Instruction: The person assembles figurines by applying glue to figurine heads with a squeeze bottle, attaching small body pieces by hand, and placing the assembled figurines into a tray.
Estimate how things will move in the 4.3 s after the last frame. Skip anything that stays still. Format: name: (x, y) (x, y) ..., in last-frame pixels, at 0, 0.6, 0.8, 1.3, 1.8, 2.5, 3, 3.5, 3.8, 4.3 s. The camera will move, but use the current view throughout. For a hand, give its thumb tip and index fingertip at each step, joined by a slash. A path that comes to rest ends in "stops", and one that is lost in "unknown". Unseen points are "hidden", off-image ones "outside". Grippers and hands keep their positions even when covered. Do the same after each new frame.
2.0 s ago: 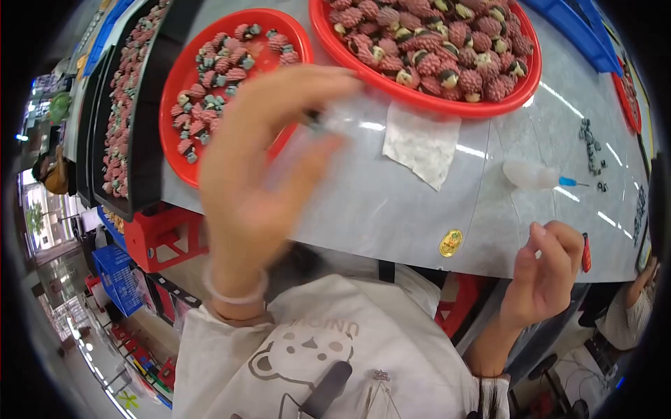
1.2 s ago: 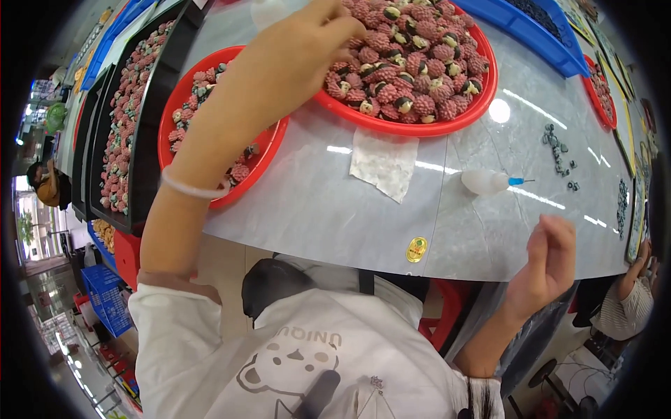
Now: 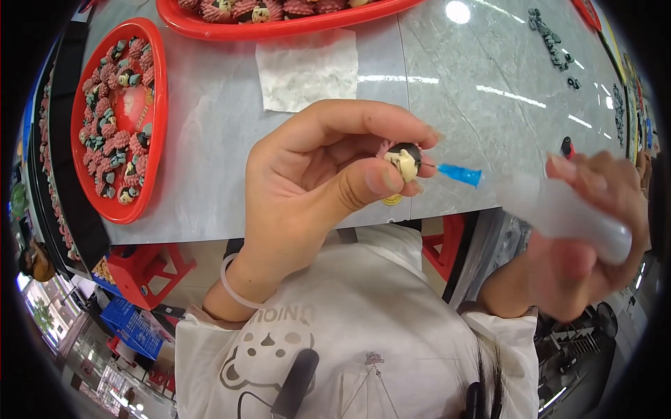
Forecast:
glue squeeze bottle with blue needle tip: (561, 213) (552, 104) (496, 90) (503, 92) stops
pink-haired figurine head: (402, 161) (410, 161) (394, 165) (406, 162) (418, 172) (417, 180) (425, 183) (398, 172) (277, 206) hidden
small grey-blue figurine body: hidden hidden hidden hidden (521, 175) (441, 187) (453, 193) (394, 195) (246, 237) hidden
left hand: (406, 177)/(401, 122) (416, 175)/(410, 126) (389, 176)/(391, 130) (411, 171)/(399, 131) (417, 180)/(414, 125) (417, 216)/(403, 149) (426, 204)/(413, 140) (421, 239)/(416, 120) (278, 274)/(279, 97) outside
right hand: (550, 289)/(577, 179) (549, 131)/(575, 95) (461, 113)/(487, 74) (576, 81)/(571, 66) (546, 191)/(522, 149) (416, 219)/(464, 190) (461, 191)/(481, 188) (439, 206)/(452, 187) (498, 184)/(512, 166) (565, 165)/(567, 146)

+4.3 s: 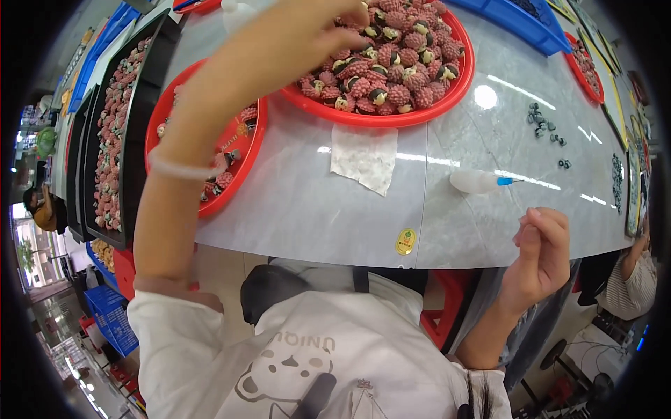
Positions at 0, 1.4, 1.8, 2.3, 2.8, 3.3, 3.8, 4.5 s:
glue squeeze bottle with blue needle tip: (476, 182) (521, 225) (522, 221) (504, 247) (526, 193) (496, 182) stops
pink-haired figurine head: hidden (411, 211) (416, 215) (417, 220) (419, 218) (415, 225) (418, 221) (425, 228)
small grey-blue figurine body: hidden hidden hidden hidden hidden hidden (551, 213) (452, 237)
left hand: (357, 47)/(365, 28) (402, 191)/(418, 196) (418, 218)/(421, 195) (423, 230)/(419, 199) (421, 224)/(417, 197) (412, 231)/(409, 208) (413, 227)/(417, 204) (428, 233)/(422, 200)
right hand: (533, 227)/(534, 212) (541, 246)/(533, 197) (553, 236)/(535, 193) (512, 304)/(539, 238) (531, 214)/(554, 186) (544, 185)/(551, 163) (563, 221)/(552, 204) (463, 246)/(472, 216)

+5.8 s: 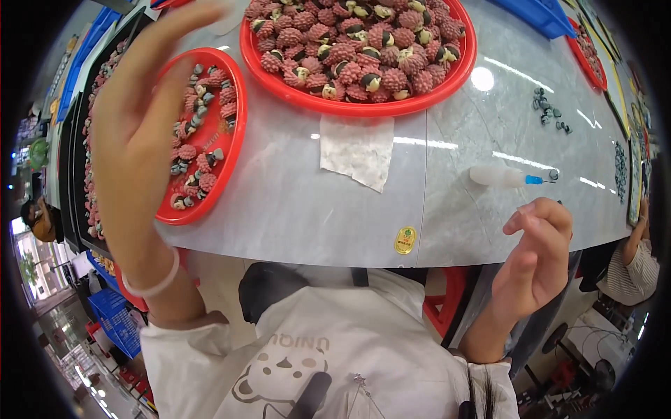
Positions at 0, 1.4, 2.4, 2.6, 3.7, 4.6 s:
glue squeeze bottle with blue needle tip: (499, 177) (537, 224) (521, 241) (518, 254) (481, 147) (481, 147)
pink-haired figurine head: hidden (414, 203) (415, 212) (413, 211) (415, 212) (421, 221)
small grey-blue figurine body: (554, 174) (554, 174) (554, 174) (554, 174) (550, 172) (494, 222)
left hand: (189, 57)/(206, 18) (410, 206)/(421, 168) (416, 218)/(421, 183) (410, 217)/(419, 184) (406, 217)/(411, 192) (416, 227)/(424, 190)
right hand: (530, 263)/(526, 214) (557, 253)/(550, 186) (543, 268)/(546, 199) (530, 301)/(558, 231) (551, 177)/(553, 165) (509, 229)/(499, 201)

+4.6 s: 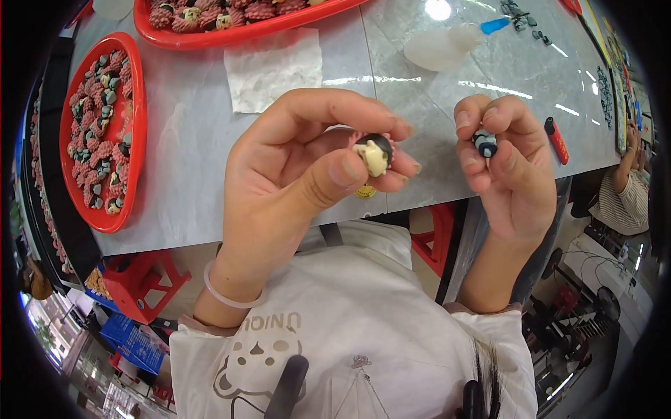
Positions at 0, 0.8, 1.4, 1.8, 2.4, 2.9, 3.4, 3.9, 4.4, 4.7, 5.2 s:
pink-haired figurine head: (372, 153) (375, 158) (385, 172) (386, 173) (381, 144) (361, 142) hidden hidden hidden hidden hidden
small grey-blue figurine body: (484, 144) (402, 152) (407, 168) (409, 176) (389, 161) (296, 150) (109, 154) hidden hidden hidden hidden
left hand: (359, 163)/(373, 111) (368, 174)/(362, 124) (393, 198)/(372, 145) (387, 192)/(376, 134) (388, 154)/(377, 106) (288, 150)/(365, 79) (94, 172)/(97, 139) (120, 112)/(93, 79) (120, 136)/(90, 102) (120, 128)/(103, 84) unknown
right hand: (508, 152)/(486, 115) (406, 211)/(443, 162) (406, 180)/(435, 176) (430, 171)/(442, 172) (404, 181)/(424, 153) (440, 141)/(459, 104) (467, 138)/(464, 119) (458, 133)/(454, 118) (456, 135)/(452, 122) (452, 136)/(448, 125) (451, 132)/(450, 123)

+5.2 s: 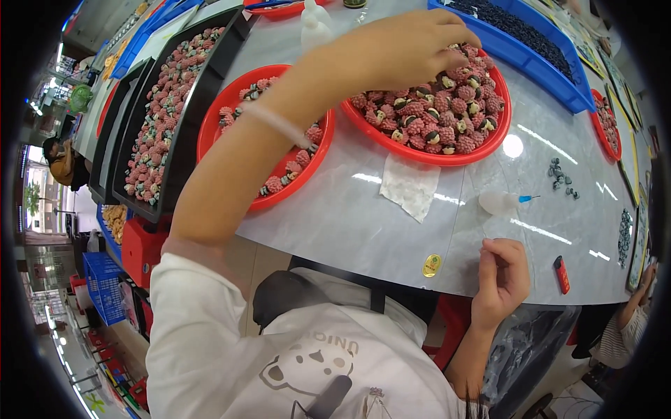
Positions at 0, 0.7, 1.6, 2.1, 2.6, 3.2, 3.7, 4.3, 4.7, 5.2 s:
red lighter: (562, 274) (562, 274) (556, 272) (556, 242) (546, 212) (548, 211) (548, 212) (548, 217) (548, 215) (560, 230)
left hand: (457, 59)/(459, 45) (434, 90)/(437, 71) (458, 112)/(462, 76) (469, 118)/(479, 87) (475, 117)/(487, 90) (470, 111)/(468, 87) stops
right hand: (489, 252)/(490, 246) (488, 254)/(487, 246) (561, 277)/(567, 267) (566, 225)/(545, 234) (561, 191)/(542, 212) (561, 185)/(545, 199) (562, 185)/(545, 198) (561, 184)/(550, 203) (561, 182)/(552, 204) (562, 228)/(554, 226)

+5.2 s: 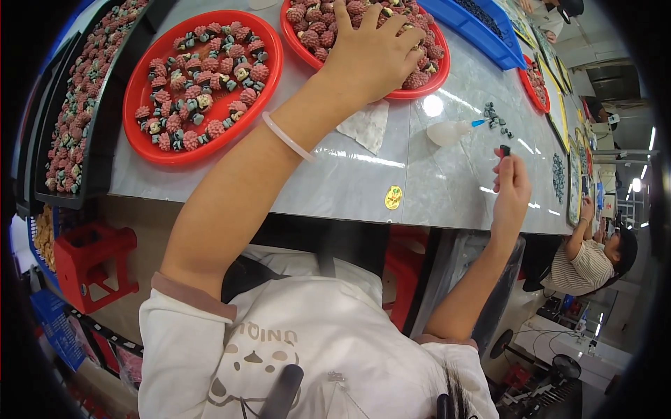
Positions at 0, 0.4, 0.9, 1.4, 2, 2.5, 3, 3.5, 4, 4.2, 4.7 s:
glue squeeze bottle with blue needle tip: (449, 132) (449, 132) (466, 141) (466, 145) (465, 145) (468, 148) (464, 149) (456, 158) (474, 148) (478, 149) (488, 155)
red lighter: (504, 158) (503, 186) (503, 186) (503, 186) (503, 186) (503, 186) (503, 186) (503, 186) (503, 186) (503, 186) hidden
pink-haired figurine head: hidden hidden hidden hidden hidden hidden hidden hidden (415, 45) (426, 97) (382, 153)
left hand: (417, 51)/(417, 31) (407, 38)/(403, 26) (405, 43)/(407, 32) (400, 38)/(404, 29) (405, 35)/(410, 28) (427, 54)/(424, 45) (436, 60)/(437, 45) (428, 69)/(431, 54) (433, 49)/(432, 44) (426, 84)/(430, 88) (385, 156)/(385, 148)
right hand: (507, 156)/(496, 157) (468, 151)/(482, 129) (463, 140)/(464, 127) (466, 140)/(467, 130) (463, 142)/(462, 132) (466, 142)/(463, 133) (464, 144)/(460, 133) (450, 161)/(451, 144) (474, 143)/(466, 129) (478, 145)/(470, 130) (499, 158)/(492, 147)

